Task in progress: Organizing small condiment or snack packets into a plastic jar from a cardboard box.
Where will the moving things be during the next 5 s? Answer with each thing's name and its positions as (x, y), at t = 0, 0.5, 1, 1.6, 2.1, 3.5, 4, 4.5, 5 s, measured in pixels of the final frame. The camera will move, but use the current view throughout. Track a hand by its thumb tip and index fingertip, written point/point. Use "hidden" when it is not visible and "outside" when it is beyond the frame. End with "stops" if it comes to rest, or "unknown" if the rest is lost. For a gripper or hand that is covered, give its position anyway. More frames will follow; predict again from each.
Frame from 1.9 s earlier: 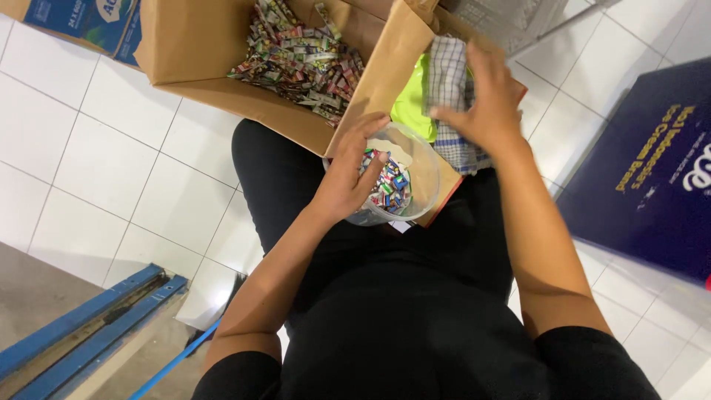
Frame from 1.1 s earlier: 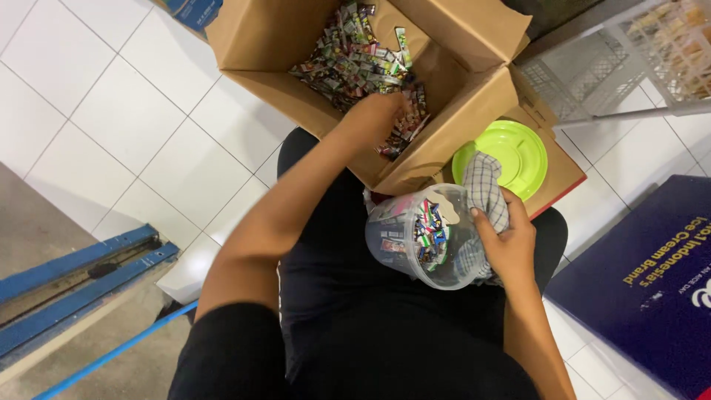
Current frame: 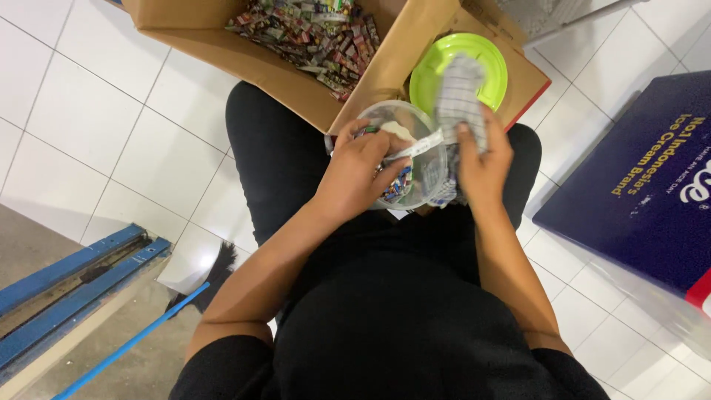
checkered cloth: (458, 117) (414, 159) (524, 142) (468, 130) (468, 130) (468, 130) (468, 130) (422, 129) (435, 121)
clear plastic jar: (396, 156) (383, 166) (390, 158) (393, 157) (391, 153) (395, 155) (393, 157) (398, 161) (418, 177)
small snack packet: (416, 148) (416, 149) (417, 150) (439, 144) hidden hidden hidden hidden hidden
left hand: (405, 164)/(405, 138) (381, 161)/(396, 147) (391, 161)/(390, 156) (381, 132)/(383, 114) (376, 130)/(385, 101) (382, 137)/(390, 107) (386, 147)/(396, 120) (404, 163)/(413, 120) (378, 55)/(382, 52)
right hand: (463, 129)/(476, 106) (404, 174)/(396, 126) (487, 110)/(493, 86) (439, 144)/(439, 133) (382, 180)/(376, 168) (363, 168)/(356, 158) (449, 116)/(456, 95) (465, 130)/(476, 121) (466, 139)/(475, 123)

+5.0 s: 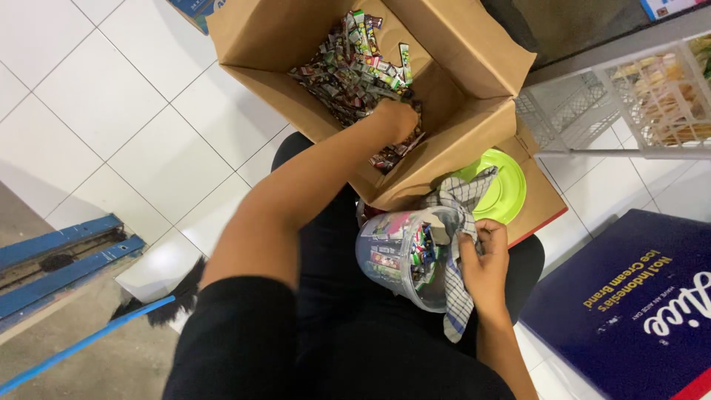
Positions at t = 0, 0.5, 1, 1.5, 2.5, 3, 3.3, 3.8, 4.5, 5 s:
checkered cloth: (460, 239) (458, 236) (444, 240) (390, 257) (428, 237) (444, 212) (444, 212) (444, 212) (448, 182) (569, 280)
clear plastic jar: (411, 256) (405, 254) (396, 243) (368, 249) (361, 243) (371, 242) (375, 253) (382, 252) (376, 242) (381, 240)
small snack packet: hidden hidden (404, 228) (395, 218) (380, 198) (395, 216) (379, 244) hidden hidden hidden
left hand: (398, 130)/(402, 127) (390, 118)/(388, 110) (392, 241)/(390, 231) (366, 221)/(368, 213) (357, 209)/(352, 205) (364, 208)/(369, 197) (358, 209)/(379, 191) (366, 212)/(388, 194) (353, 197)/(368, 176) (344, 210)/(357, 182)
right hand: (462, 236)/(473, 225) (466, 236)/(474, 229) (460, 215)/(466, 207) (375, 240)/(369, 205) (467, 208)/(475, 188) (398, 235)/(396, 215) (385, 257)/(382, 238) (348, 237)/(356, 225) (429, 205)/(458, 196) (641, 234)/(656, 225)

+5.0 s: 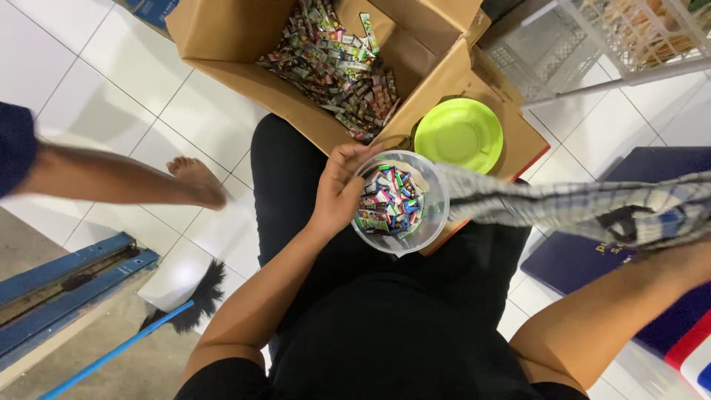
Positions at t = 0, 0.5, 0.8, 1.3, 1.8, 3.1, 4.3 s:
checkered cloth: (594, 209) (537, 202) (496, 197) (505, 185) (508, 169) (508, 188) (455, 180)
clear plastic jar: (400, 203) (417, 194) (409, 192) (408, 197) (411, 192) (404, 192) (397, 188)
left hand: (360, 181)/(367, 151) (384, 167)/(391, 135) (378, 166)/(389, 133) (369, 64)/(378, 56) (366, 125)/(365, 113) (401, 187)/(403, 183) (405, 172)/(413, 157)

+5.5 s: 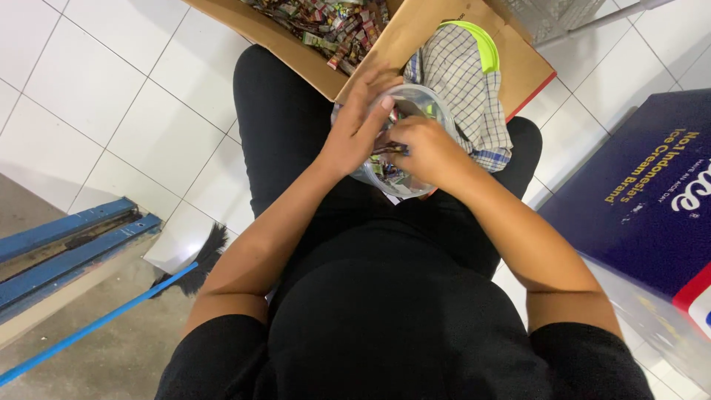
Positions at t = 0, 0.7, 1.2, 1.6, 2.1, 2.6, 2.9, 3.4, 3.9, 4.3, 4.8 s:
checkered cloth: (464, 94) (464, 94) (464, 94) (464, 94) (466, 93) (603, 160) (628, 169) (604, 165) (505, 124) (520, 155) (624, 173)
clear plastic jar: (400, 140) (406, 141) (403, 143) (413, 142) (439, 140) (458, 142) (458, 142) (458, 142) (458, 142) (458, 142) (439, 135)
small pink and white snack packet: hidden hidden hidden hidden hidden hidden hidden (406, 33) (466, 111) (473, 137) (564, 122)
left hand: (391, 101)/(387, 65) (412, 98)/(417, 63) (411, 99)/(418, 65) (410, 108)/(417, 66) (387, 126)/(395, 74) (347, 38)/(360, 19) (399, 50)/(413, 37) (390, 43)/(390, 29) (458, 115)/(463, 105) (444, 139)/(445, 134) (393, 127)/(418, 84)
right hand: (388, 158)/(384, 143) (388, 157)/(384, 137) (385, 149)/(383, 144) (381, 153)/(378, 144) (469, 123)/(507, 98) outside/(688, 132) outside/(694, 165) (657, 165)/(676, 124) (506, 141)/(513, 112) (492, 155)/(517, 132) (591, 169)/(606, 146)

